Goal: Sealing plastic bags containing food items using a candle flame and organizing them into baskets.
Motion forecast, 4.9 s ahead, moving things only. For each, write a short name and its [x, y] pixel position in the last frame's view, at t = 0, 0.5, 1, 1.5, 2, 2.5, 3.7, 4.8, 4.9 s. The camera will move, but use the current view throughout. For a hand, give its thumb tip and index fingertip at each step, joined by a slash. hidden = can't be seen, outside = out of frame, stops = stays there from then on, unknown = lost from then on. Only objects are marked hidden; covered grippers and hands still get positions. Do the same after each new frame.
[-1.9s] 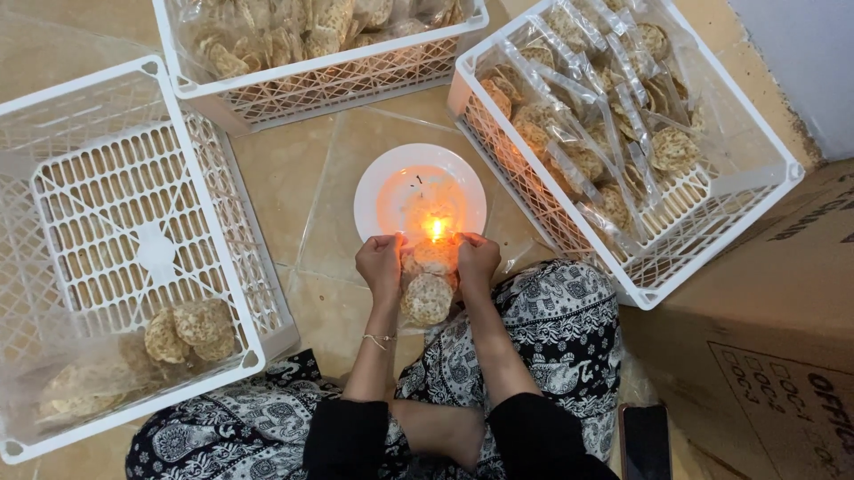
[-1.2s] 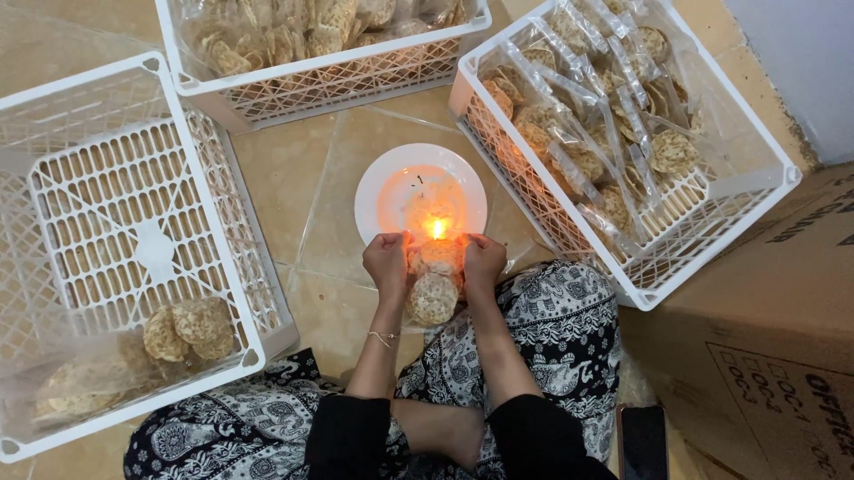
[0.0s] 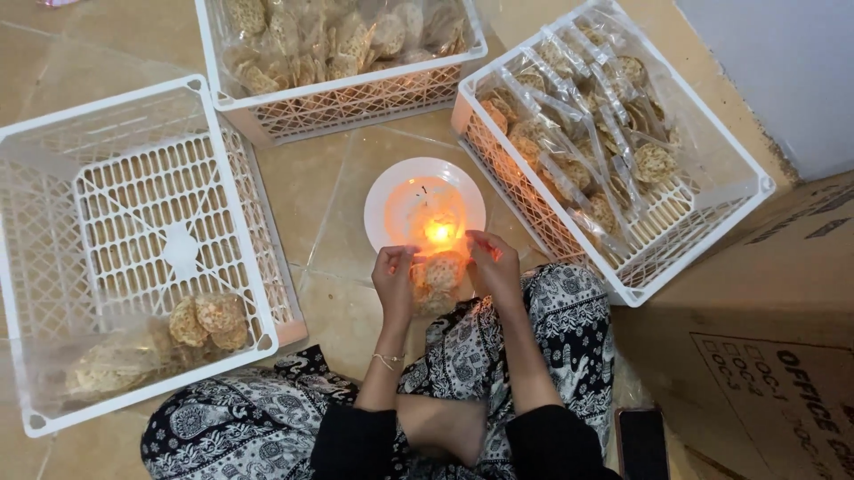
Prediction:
clear plastic bag of round chips: [438, 279] [440, 293] [436, 298] [435, 299] [431, 289] [434, 283] stops
left hand: [412, 244]/[411, 248] [417, 262]/[414, 265] [418, 269]/[415, 271] [419, 271]/[416, 272] [408, 253]/[406, 255] [413, 241]/[412, 244] [414, 235]/[410, 238] [419, 234]/[419, 238] [419, 235]/[420, 237]
right hand: [471, 244]/[470, 231] [452, 267]/[460, 236] [446, 277]/[447, 260] [443, 278]/[441, 266] [457, 257]/[450, 261] [458, 243]/[454, 251] [458, 233]/[460, 239] [467, 239]/[467, 246] [468, 240]/[466, 247]

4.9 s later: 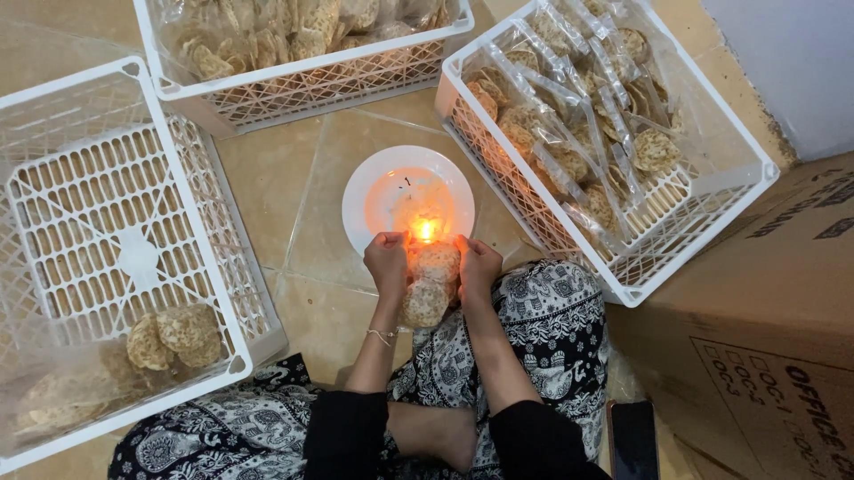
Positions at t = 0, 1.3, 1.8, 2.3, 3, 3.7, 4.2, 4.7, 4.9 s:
clear plastic bag of round chips: [428, 284] [422, 303] [421, 311] [425, 315] [428, 302] [430, 289] [429, 284] stops
left hand: [404, 235]/[405, 238] [403, 264]/[405, 265] [410, 281]/[408, 280] [414, 286]/[412, 286] [403, 263]/[401, 265] [410, 240]/[407, 242] [409, 236]/[408, 239] stops
right hand: [457, 238]/[455, 245] [438, 273]/[434, 250] [436, 286]/[428, 261] [440, 283]/[440, 264] [451, 268]/[446, 273] [454, 241]/[449, 249] stops

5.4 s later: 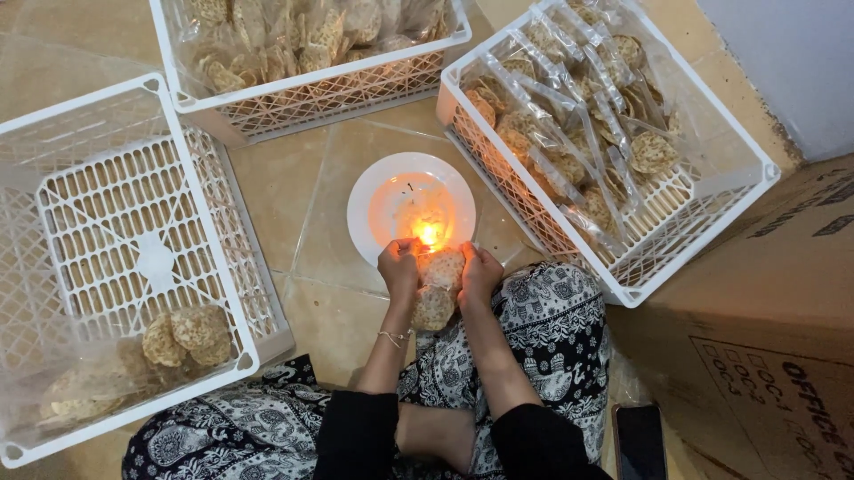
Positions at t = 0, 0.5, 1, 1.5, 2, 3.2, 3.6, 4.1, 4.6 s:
clear plastic bag of round chips: [438, 287] [440, 288] [444, 287] [445, 288] [440, 287] [431, 303] [430, 315] [431, 321] [441, 309]
left hand: [414, 241]/[417, 241] [426, 241]/[426, 243] [428, 247]/[427, 243] [431, 243]/[427, 244] [418, 245]/[418, 241] [426, 271]/[424, 272] [427, 287]/[428, 288] [434, 299]/[433, 298] [423, 278]/[421, 277]
right hand: [464, 243]/[461, 251] [466, 244]/[464, 251] [469, 246]/[471, 255] [470, 246]/[472, 252] [467, 244]/[465, 249] [449, 282]/[448, 251] [440, 298]/[434, 274] [438, 310]/[432, 286] [466, 286]/[467, 266]

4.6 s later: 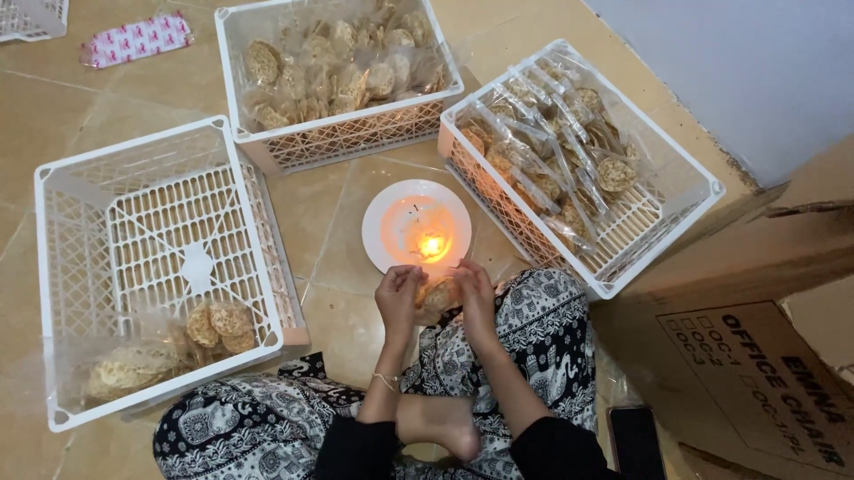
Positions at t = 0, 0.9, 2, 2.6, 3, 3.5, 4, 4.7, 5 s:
clear plastic bag of round chips: [436, 296] [431, 290] [436, 292] [434, 298] [434, 293] [416, 304] [409, 319] stops
left hand: [421, 268]/[420, 268] [426, 247]/[424, 252] [427, 259]/[428, 258] [424, 258]/[421, 260] [420, 265]/[419, 265] [401, 281]/[398, 280] [408, 295]/[406, 294] stops
right hand: [456, 273]/[458, 261] [461, 260]/[455, 268] [467, 259]/[463, 266] [463, 263]/[462, 260] [463, 269]/[468, 267] [449, 280]/[441, 275] [416, 304]/[412, 278] [414, 310]/[402, 285] [412, 312]/[401, 285]

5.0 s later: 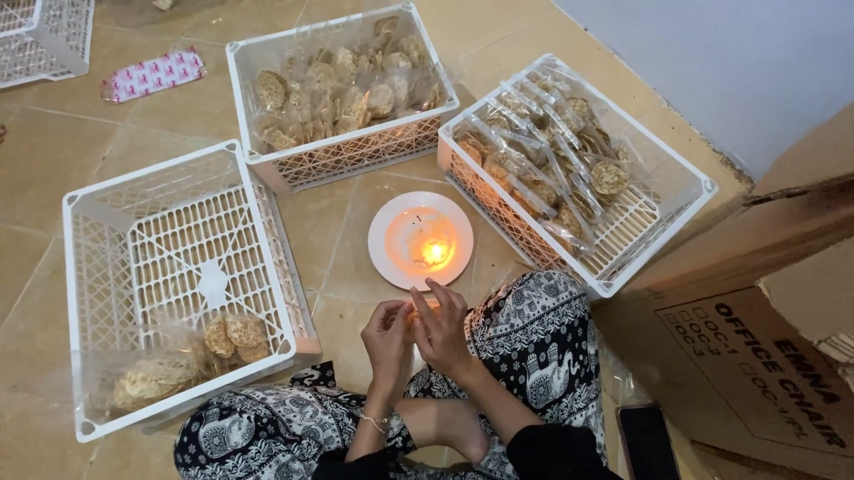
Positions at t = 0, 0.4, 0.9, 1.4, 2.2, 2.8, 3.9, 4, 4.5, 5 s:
clear plastic bag of round chips: [412, 321] [412, 325] [408, 331] [413, 331] [419, 338] [416, 330] stops
left hand: [415, 304]/[413, 303] [414, 308]/[413, 308] [410, 310]/[413, 311] [415, 316]/[415, 314] [424, 319]/[421, 316] [408, 312]/[407, 313] [395, 305]/[399, 306] stops
right hand: [416, 318]/[405, 291] [415, 330]/[407, 304] [409, 334]/[399, 306] [420, 315]/[406, 305] [418, 304]/[415, 307] [424, 308]/[420, 311] [442, 313]/[442, 312] [443, 313]/[440, 309] [445, 313]/[436, 304] [442, 309]/[439, 298]

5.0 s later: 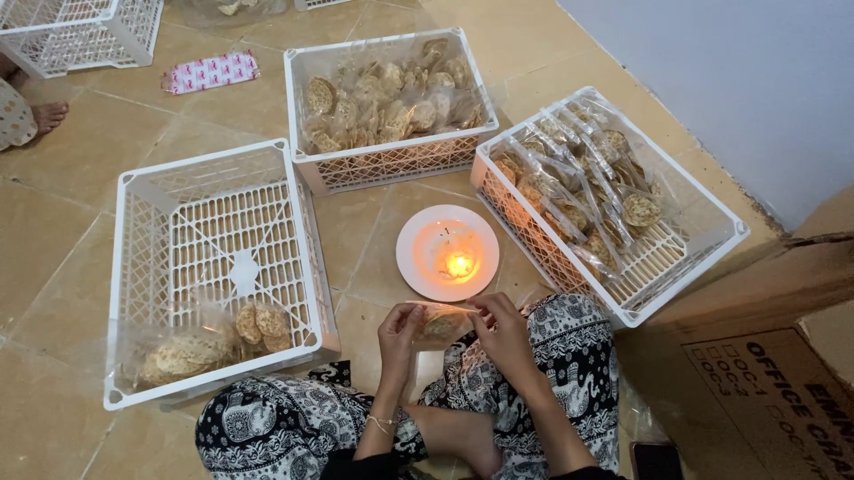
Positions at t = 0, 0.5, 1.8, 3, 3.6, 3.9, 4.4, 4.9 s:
clear plastic bag of round chips: [442, 327] [439, 328] [441, 331] [455, 344] [446, 351] [446, 343] [437, 344] [438, 343]
left hand: [421, 308]/[425, 309] [419, 305]/[423, 307] [424, 307]/[427, 307] [452, 324]/[450, 324] [444, 323]/[442, 327] [436, 320]/[434, 326] [430, 320]/[431, 322] [433, 322]/[434, 317]
right hand: [469, 316]/[466, 305] [465, 317]/[469, 320] [471, 316]/[470, 321] [463, 330]/[454, 327] [460, 346]/[451, 333] [463, 329]/[468, 329] [456, 332]/[452, 324] [448, 329]/[441, 321]

